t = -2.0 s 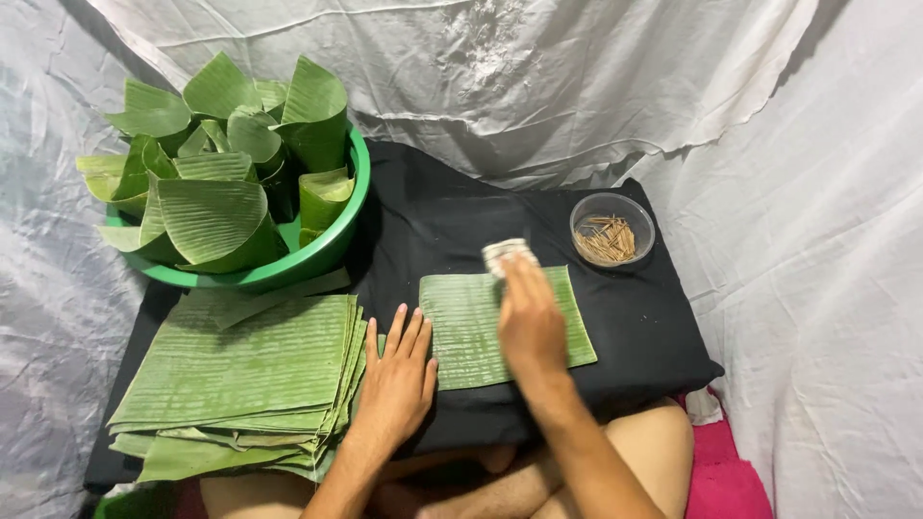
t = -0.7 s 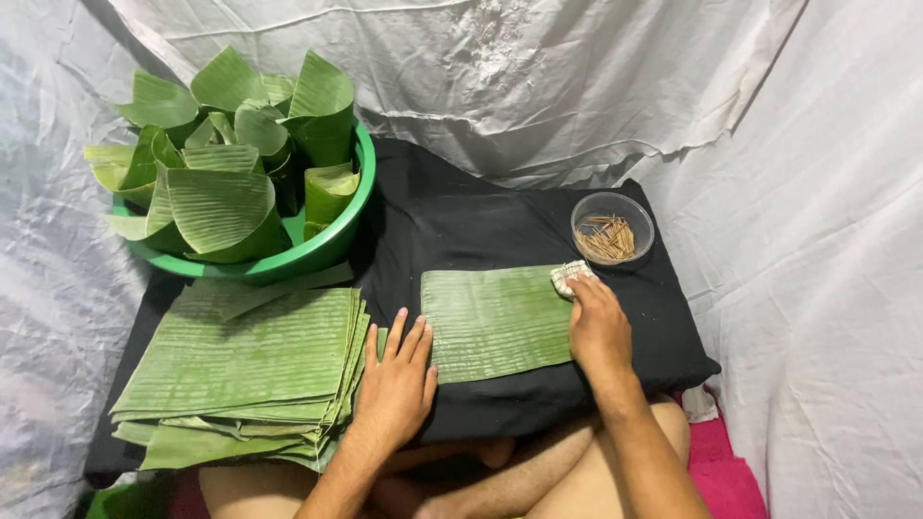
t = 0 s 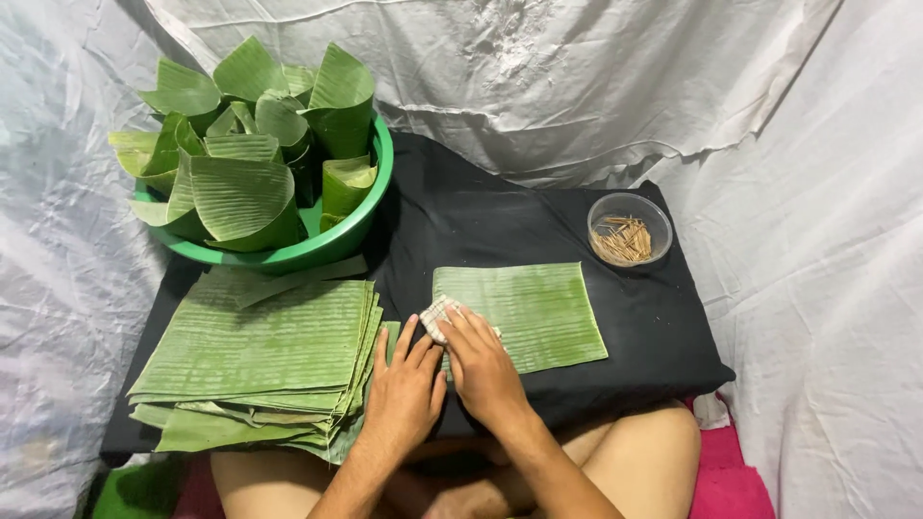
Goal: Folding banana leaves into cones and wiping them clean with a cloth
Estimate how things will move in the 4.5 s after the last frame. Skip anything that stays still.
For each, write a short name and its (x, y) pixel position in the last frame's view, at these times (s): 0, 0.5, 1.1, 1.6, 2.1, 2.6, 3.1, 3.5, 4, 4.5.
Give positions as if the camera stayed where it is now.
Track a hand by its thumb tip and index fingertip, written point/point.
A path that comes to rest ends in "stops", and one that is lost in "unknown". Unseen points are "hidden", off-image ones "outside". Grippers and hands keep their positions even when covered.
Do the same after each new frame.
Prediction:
white checked cloth: (448, 320) (550, 306) (601, 290) (458, 335) (521, 331) (599, 323) (460, 351) (518, 346) (625, 343) (475, 316)
left hand: (441, 376)/(437, 348) (443, 374)/(438, 344) (436, 358)/(435, 334) (438, 312)/(440, 281) (439, 311)/(439, 282) (440, 311)/(441, 281) (440, 314)/(439, 281) (441, 312)/(439, 279) (441, 314)/(439, 281) (442, 358)/(437, 315)
right hand: (449, 352)/(440, 321) (557, 336)/(547, 307) (606, 320)/(601, 288) (447, 367)/(444, 332) (521, 361)/(517, 326) (601, 347)/(598, 318) (448, 387)/(442, 350) (523, 384)/(515, 342) (629, 371)/(625, 341) (489, 350)/(473, 313)

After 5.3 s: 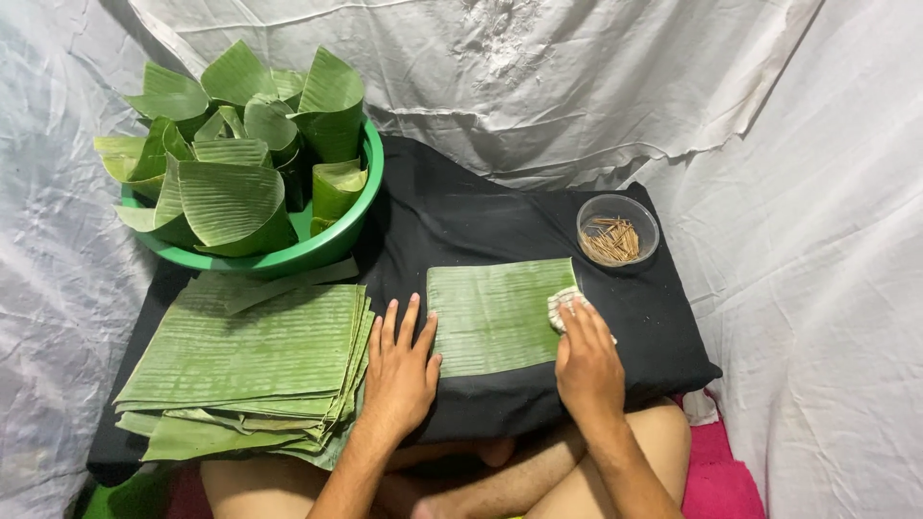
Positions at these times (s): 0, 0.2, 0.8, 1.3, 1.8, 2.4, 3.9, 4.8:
white checked cloth: (571, 310) (582, 307) (436, 299) (522, 284) (558, 265) (448, 281) (653, 334) (653, 334)
left hand: (437, 357)/(428, 316) (437, 358)/(429, 316) (445, 371)/(445, 343) (445, 373)/(444, 341) (449, 375)/(447, 341) (447, 376)/(447, 343) (444, 340)/(443, 334) (444, 259)/(442, 253)
right hand: (568, 342)/(565, 308) (583, 337)/(579, 305) (455, 331)/(439, 294) (525, 312)/(520, 281) (561, 293)/(561, 262) (466, 305)/(454, 280) (601, 311)/(593, 296) (581, 253)/(574, 247)

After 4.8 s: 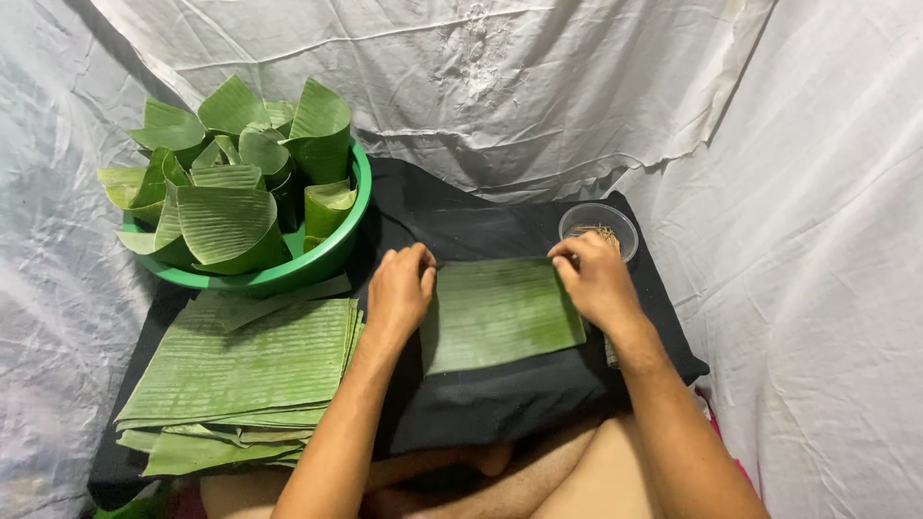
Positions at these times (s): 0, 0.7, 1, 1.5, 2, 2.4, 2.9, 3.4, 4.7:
white checked cloth: (611, 350) (611, 350) (604, 310) (572, 284) (428, 294) (500, 286) (544, 277) (425, 311) (523, 279)
rectangular banana leaf piece: (500, 313) (497, 334) stops
left hand: (431, 276)/(429, 271) (435, 397)/(441, 386) (433, 367)/(436, 351) (440, 362)/(431, 334) (439, 363)/(432, 339) (437, 364)/(430, 337) (437, 368)/(428, 338) (436, 380)/(430, 351) (433, 390)/(427, 357)
right hand: (560, 265)/(553, 260) (579, 376)/(568, 363) (606, 341)/(603, 314) (588, 324)/(588, 291) (439, 326)/(434, 302) (513, 317)/(506, 291) (558, 305)/(551, 282) (434, 348)/(424, 321) (546, 317)/(536, 284)

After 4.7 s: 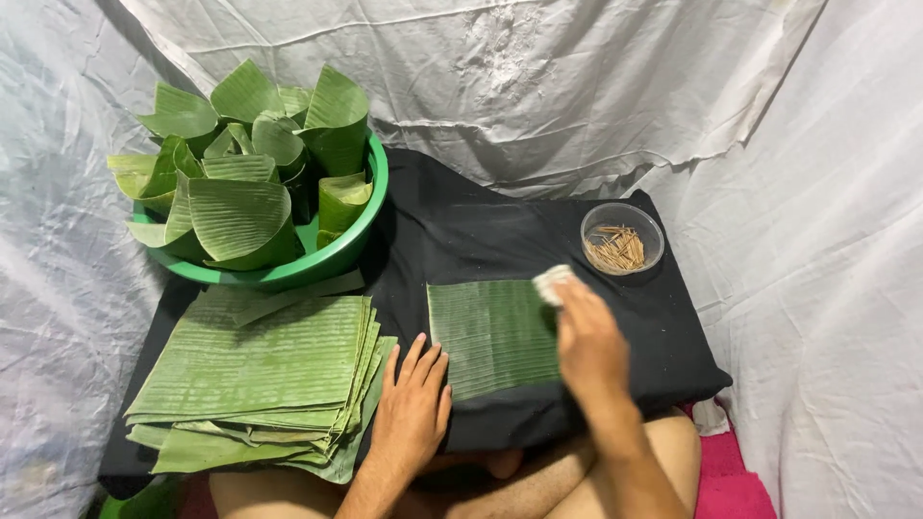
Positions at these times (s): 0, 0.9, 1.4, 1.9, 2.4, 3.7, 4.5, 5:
white checked cloth: (557, 287) (556, 319) (593, 300) (462, 349) (568, 331) (488, 350) (575, 320) (464, 366)
left hand: (449, 390)/(443, 356) (447, 392)/(441, 364) (447, 394)/(443, 364) (444, 396)/(439, 376) (444, 398)/(440, 374) (442, 329)/(438, 299) stops
right hand: (568, 319)/(559, 284) (560, 348)/(549, 317) (598, 330)/(593, 298) (463, 381)/(451, 349) (571, 359)/(561, 326) (487, 382)/(477, 347) (578, 347)/(567, 321) (462, 402)/(449, 366)

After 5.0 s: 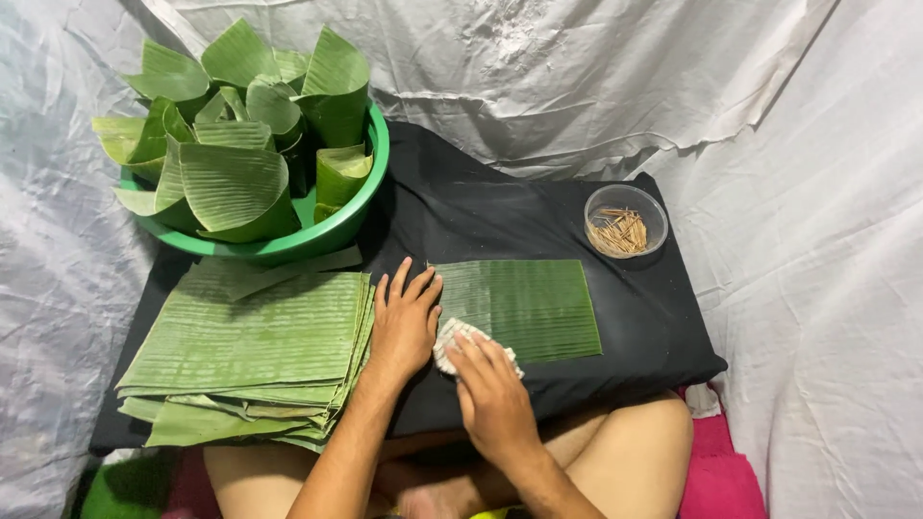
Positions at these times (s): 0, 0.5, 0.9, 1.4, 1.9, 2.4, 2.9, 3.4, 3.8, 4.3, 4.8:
white checked cloth: (466, 347) (562, 334) (614, 315) (653, 297) (680, 316) stops
rectangular banana leaf piece: (515, 314) (515, 314) (515, 314) (515, 314) (517, 313) (523, 292) (517, 272) (510, 314) (511, 320) (521, 320) (512, 355)
left hand: (437, 309)/(438, 279) (437, 309)/(436, 280) (437, 308)/(436, 280) (439, 308)/(438, 278) (440, 280)/(440, 253) (445, 258)/(443, 250) (433, 312)/(442, 307) (467, 366)/(447, 345) (511, 281)/(509, 259) (526, 273)/(525, 263) (479, 319)/(513, 291)
right hand: (461, 383)/(449, 347) (555, 366)/(550, 330) (615, 343)/(609, 311) (625, 303)/(642, 286) (578, 272)/(588, 264) (595, 255)/(596, 236) (613, 308)/(605, 299) (609, 339)/(593, 330) (584, 309)/(582, 295) (595, 281)/(593, 274) (541, 259)/(535, 265)

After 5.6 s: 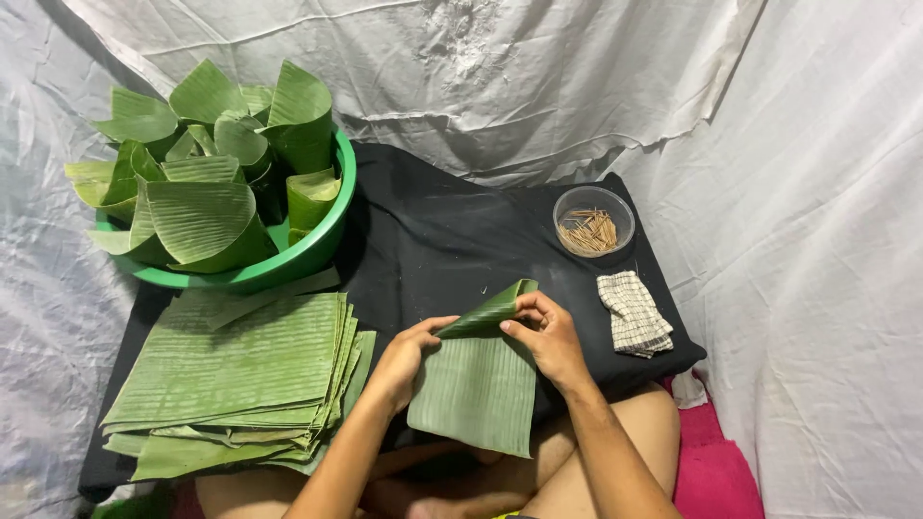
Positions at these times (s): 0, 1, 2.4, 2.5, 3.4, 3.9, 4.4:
rectangular banana leaf piece: (479, 369) (494, 363) (504, 316) (513, 313) (520, 317) (509, 368) (504, 372)
left hand: (436, 341)/(455, 318) (451, 340)/(454, 319) (454, 358)/(458, 330) (462, 357)/(463, 328) (473, 372)/(480, 342) (447, 374)/(457, 342) (441, 369)/(457, 340)
right hand: (500, 329)/(508, 310) (525, 325)/(529, 303) (549, 342)/(528, 307) (511, 378)/(514, 331) (527, 319)/(525, 275) (533, 338)/(516, 311) (528, 358)/(507, 329)

